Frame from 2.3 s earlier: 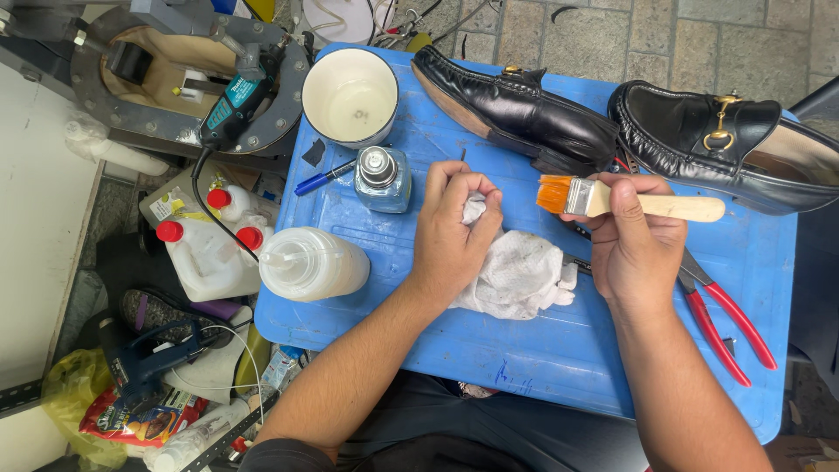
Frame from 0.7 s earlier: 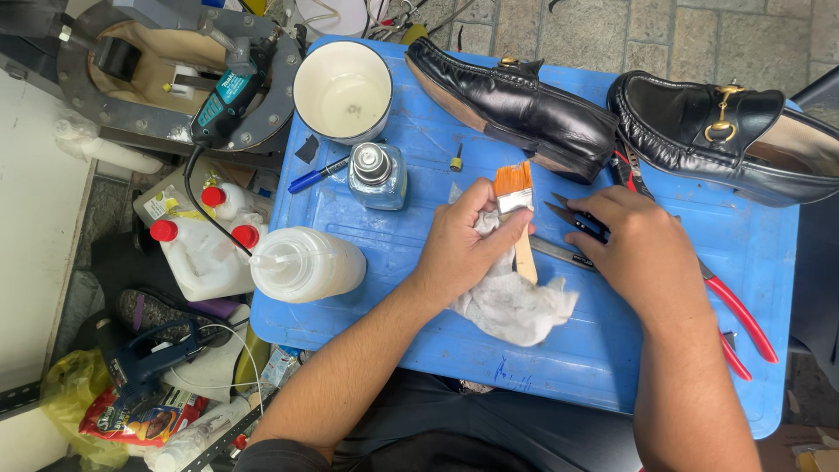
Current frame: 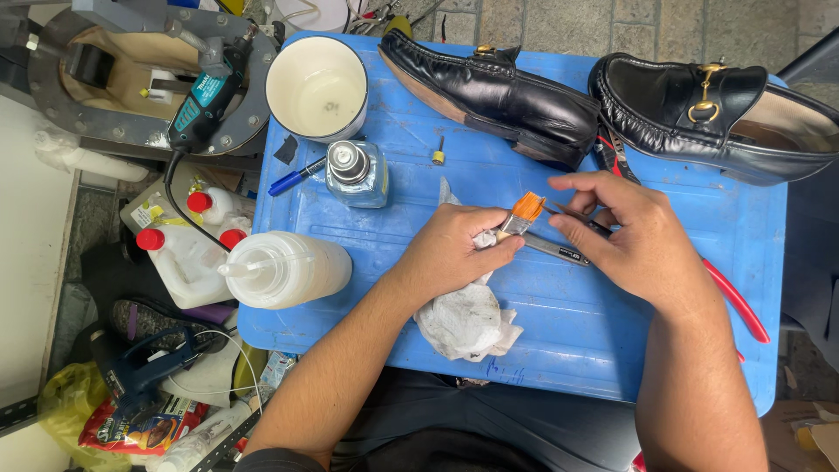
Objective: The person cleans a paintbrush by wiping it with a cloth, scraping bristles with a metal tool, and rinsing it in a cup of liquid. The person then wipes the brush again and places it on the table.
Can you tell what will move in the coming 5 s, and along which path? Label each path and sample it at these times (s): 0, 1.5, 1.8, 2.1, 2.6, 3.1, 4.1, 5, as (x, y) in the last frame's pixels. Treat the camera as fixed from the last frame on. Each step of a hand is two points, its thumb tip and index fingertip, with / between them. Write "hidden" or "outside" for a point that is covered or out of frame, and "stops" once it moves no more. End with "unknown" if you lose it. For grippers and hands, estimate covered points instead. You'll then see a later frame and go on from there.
black thread snips: (581, 219) (578, 218) (590, 208) (573, 221) (590, 204) (567, 212) (572, 187) (560, 216)
right hand: (555, 225)/(556, 191) (552, 215)/(549, 196) (561, 211)/(557, 187) (545, 227)/(542, 201) (564, 206)/(559, 180) (543, 218)/(536, 194) (555, 189)/(554, 168) (533, 213)/(531, 193)

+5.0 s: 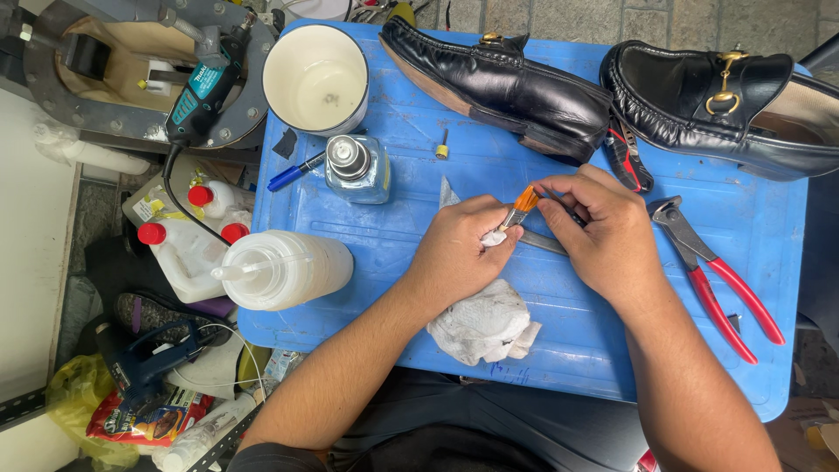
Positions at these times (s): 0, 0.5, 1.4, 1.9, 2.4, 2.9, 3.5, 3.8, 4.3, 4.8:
flat paintbrush with orange bristles and wooden handle: (509, 223) (507, 220) (512, 214) (515, 216) (508, 213) (513, 210) stops
black thread snips: (569, 210) (579, 205) (578, 205) (575, 207) (573, 208) (573, 235) (563, 230) (551, 198) (551, 201) (550, 205)
left hand: (522, 233)/(512, 231) (525, 231)/(515, 227) (527, 218)/(519, 185) (529, 224)/(529, 191) (520, 217)/(520, 184) (524, 218)/(524, 187) (524, 219)/(525, 190) (521, 215)/(525, 186) (519, 214)/(518, 185) (518, 213)/(517, 187)
right hand: (540, 206)/(539, 185) (552, 202)/(552, 178) (561, 210)/(561, 189) (549, 209)/(544, 185) (554, 213)/(570, 192) (551, 209)/(542, 181) (546, 201)/(537, 186) (541, 197)/(532, 183) (534, 194)/(533, 177) (534, 193)/(537, 177)

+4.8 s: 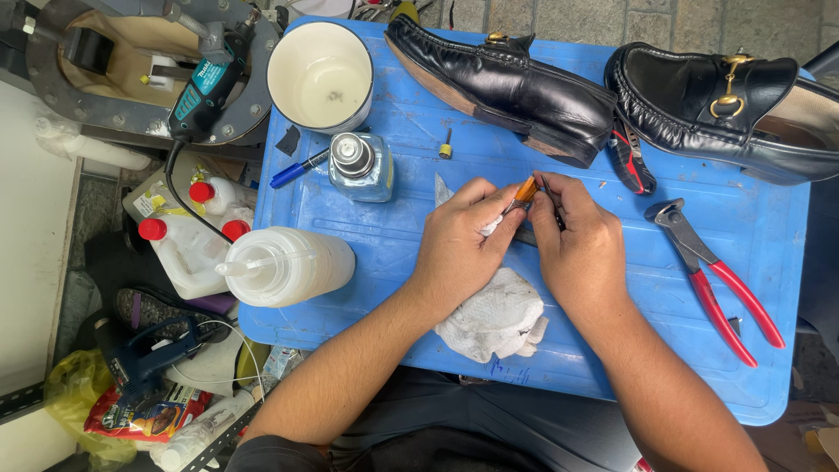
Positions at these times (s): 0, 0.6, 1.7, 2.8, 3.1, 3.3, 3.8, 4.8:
flat paintbrush with orange bristles and wooden handle: (514, 207) (510, 214) (515, 213) (522, 211) (516, 214) (517, 215) (521, 223) (515, 216)
black thread snips: (553, 207) (581, 208) (603, 184) (585, 206) (582, 203) (570, 213) (579, 198) (567, 212)
left hand: (521, 214)/(521, 189) (524, 218)/(525, 189) (529, 219)/(527, 188) (532, 220)/(530, 193) (526, 219)/(525, 193) (527, 221)/(525, 196) (533, 230)/(533, 206) (525, 222)/(526, 196)
right hand: (538, 195)/(541, 179) (564, 206)/(557, 184) (585, 190)/(580, 165) (564, 191)/(559, 176) (567, 206)/(559, 181) (552, 215)/(544, 189) (559, 197)/(557, 178) (553, 219)/(540, 193)

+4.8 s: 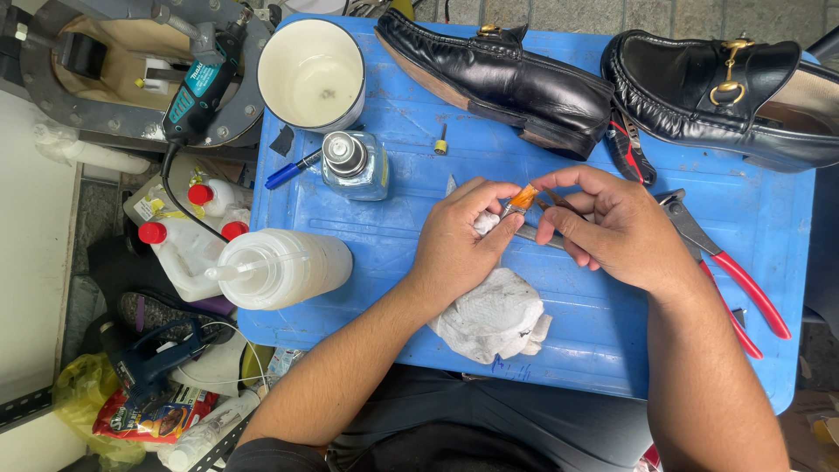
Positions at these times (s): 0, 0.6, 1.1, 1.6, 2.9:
flat paintbrush with orange bristles and wooden handle: (511, 212) (511, 212) (500, 198) (519, 205) (606, 271)
white cloth: (492, 316) (493, 316) (489, 299) (498, 302) (720, 388)
black thread snips: (566, 206) (564, 200) (571, 197) (590, 211) (590, 211)
left hand: (522, 218)/(522, 192) (523, 218)/(520, 192) (510, 199)/(489, 164) (521, 201)/(509, 167) (726, 356)/(742, 366)
right hand: (550, 215)/(537, 188) (548, 203)/(537, 187) (562, 208)/(562, 179) (538, 210)/(547, 195) (767, 385)/(775, 363)

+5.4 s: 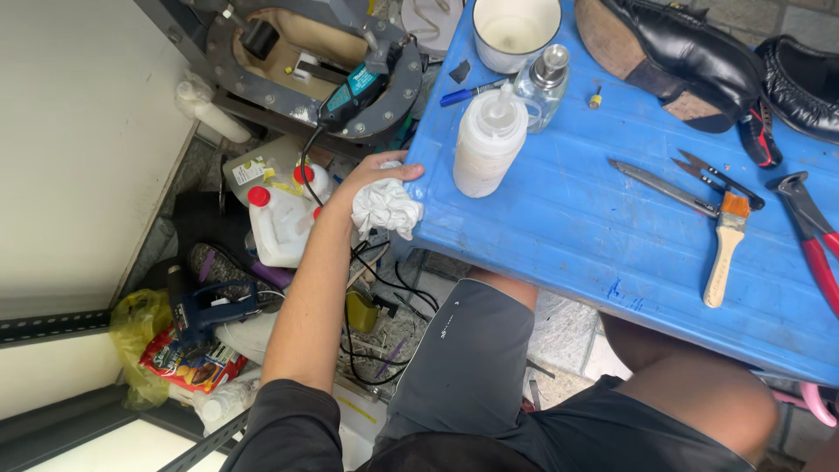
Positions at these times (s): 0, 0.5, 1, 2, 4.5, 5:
white cloth: (385, 207) (327, 239) (482, 289) (623, 262) hidden outside
left hand: (422, 170)/(422, 156) (319, 181)/(324, 172) (496, 225)/(495, 228) (654, 220)/(650, 214) unknown

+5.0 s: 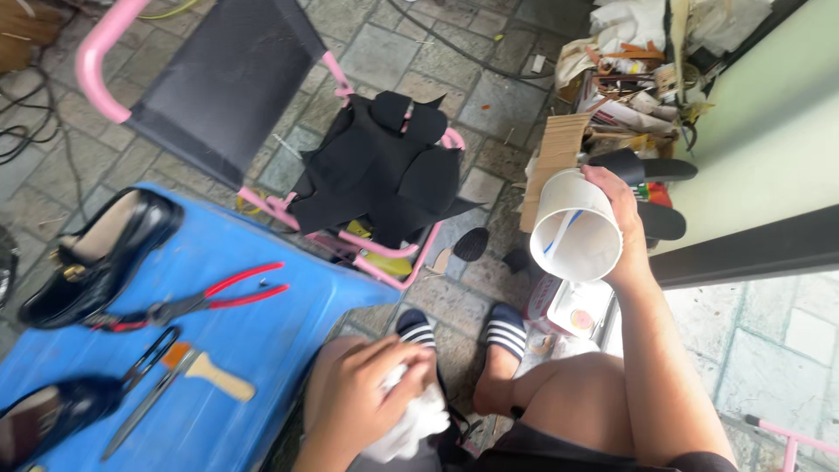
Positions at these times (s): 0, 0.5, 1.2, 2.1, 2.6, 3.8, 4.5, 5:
white cloth: (409, 420) (499, 427) (484, 384) (465, 348) (461, 339) (408, 393) (394, 410) (384, 401)
tall white paper cup: (575, 229) (531, 294) (503, 299) (532, 279) (531, 290) (465, 360) (477, 402) (477, 402)
thin blue brush with plastic sleeve: (561, 235) (526, 292) (504, 304) (501, 297) (503, 289) (426, 351) (430, 361) (422, 363)
left hand: (421, 367)/(421, 356) (519, 367)/(530, 341) (476, 328)/(486, 308) (470, 299)/(466, 283) (446, 285)/(441, 275) (390, 339)/(378, 335) (371, 356)/(361, 351) (354, 343)/(352, 337)
right hand: (561, 236)/(597, 178) (521, 301)/(541, 249) (506, 303)/(519, 260) (504, 321)/(509, 289) (506, 320)/(510, 291) (475, 402)/(478, 319) (476, 382)/(488, 339) (479, 380)/(470, 362)

